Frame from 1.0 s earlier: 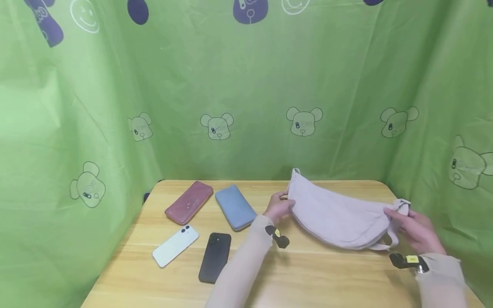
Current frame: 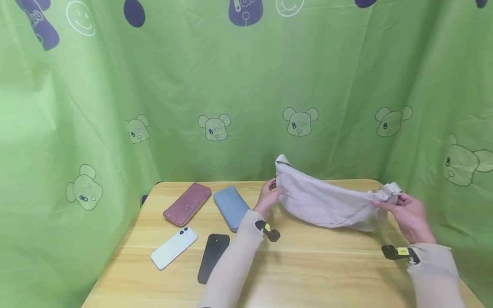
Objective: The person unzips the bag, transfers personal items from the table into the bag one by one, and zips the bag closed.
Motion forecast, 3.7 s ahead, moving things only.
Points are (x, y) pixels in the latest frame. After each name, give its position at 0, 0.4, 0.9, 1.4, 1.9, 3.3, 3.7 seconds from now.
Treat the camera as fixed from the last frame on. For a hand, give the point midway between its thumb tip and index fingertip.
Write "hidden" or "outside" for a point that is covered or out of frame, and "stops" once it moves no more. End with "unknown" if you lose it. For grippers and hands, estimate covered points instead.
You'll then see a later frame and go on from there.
light gray fabric sling bag: (330, 205) (326, 200) (328, 205) (324, 215) (321, 217) (318, 211) (315, 207)
left hand: (293, 183) (294, 186) (293, 194) (290, 205) (284, 207) (279, 212) (286, 199)
right hand: (386, 197) (384, 208) (390, 227) (388, 230) (391, 230) (365, 241) (361, 235)

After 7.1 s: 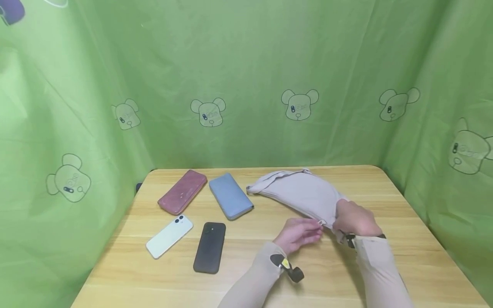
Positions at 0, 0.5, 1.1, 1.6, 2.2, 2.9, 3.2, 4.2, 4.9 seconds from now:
left hand: (331, 223) (331, 223) (332, 223) (331, 223) (330, 224) (329, 222) (327, 223) (322, 220) (319, 219)

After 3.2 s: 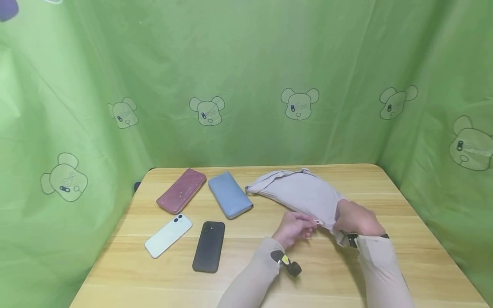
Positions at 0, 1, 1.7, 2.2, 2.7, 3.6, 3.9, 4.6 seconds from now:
left hand: (327, 222) (321, 219) (319, 218) (316, 216) (316, 215) (311, 214) (310, 213) (307, 211)

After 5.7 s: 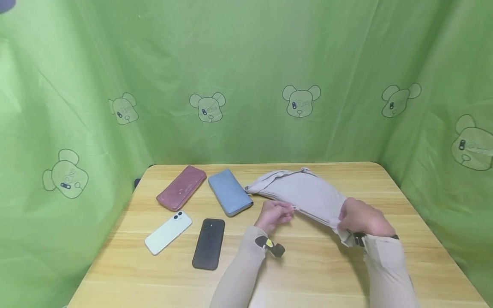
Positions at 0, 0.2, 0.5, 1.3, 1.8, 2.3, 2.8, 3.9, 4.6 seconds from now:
left hand: (303, 207) (303, 206) (302, 206) (298, 204) (298, 203) (296, 203) (296, 203) (293, 202) (291, 200)

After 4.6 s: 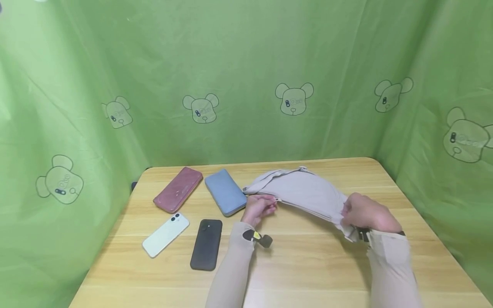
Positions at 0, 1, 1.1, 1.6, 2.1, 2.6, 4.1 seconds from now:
left hand: (287, 198) (284, 197) (284, 197) (280, 195) (276, 194) (274, 192) (265, 187)
right hand: (358, 223) (360, 222) (360, 222) (360, 222) (359, 221) (360, 221) (367, 221)

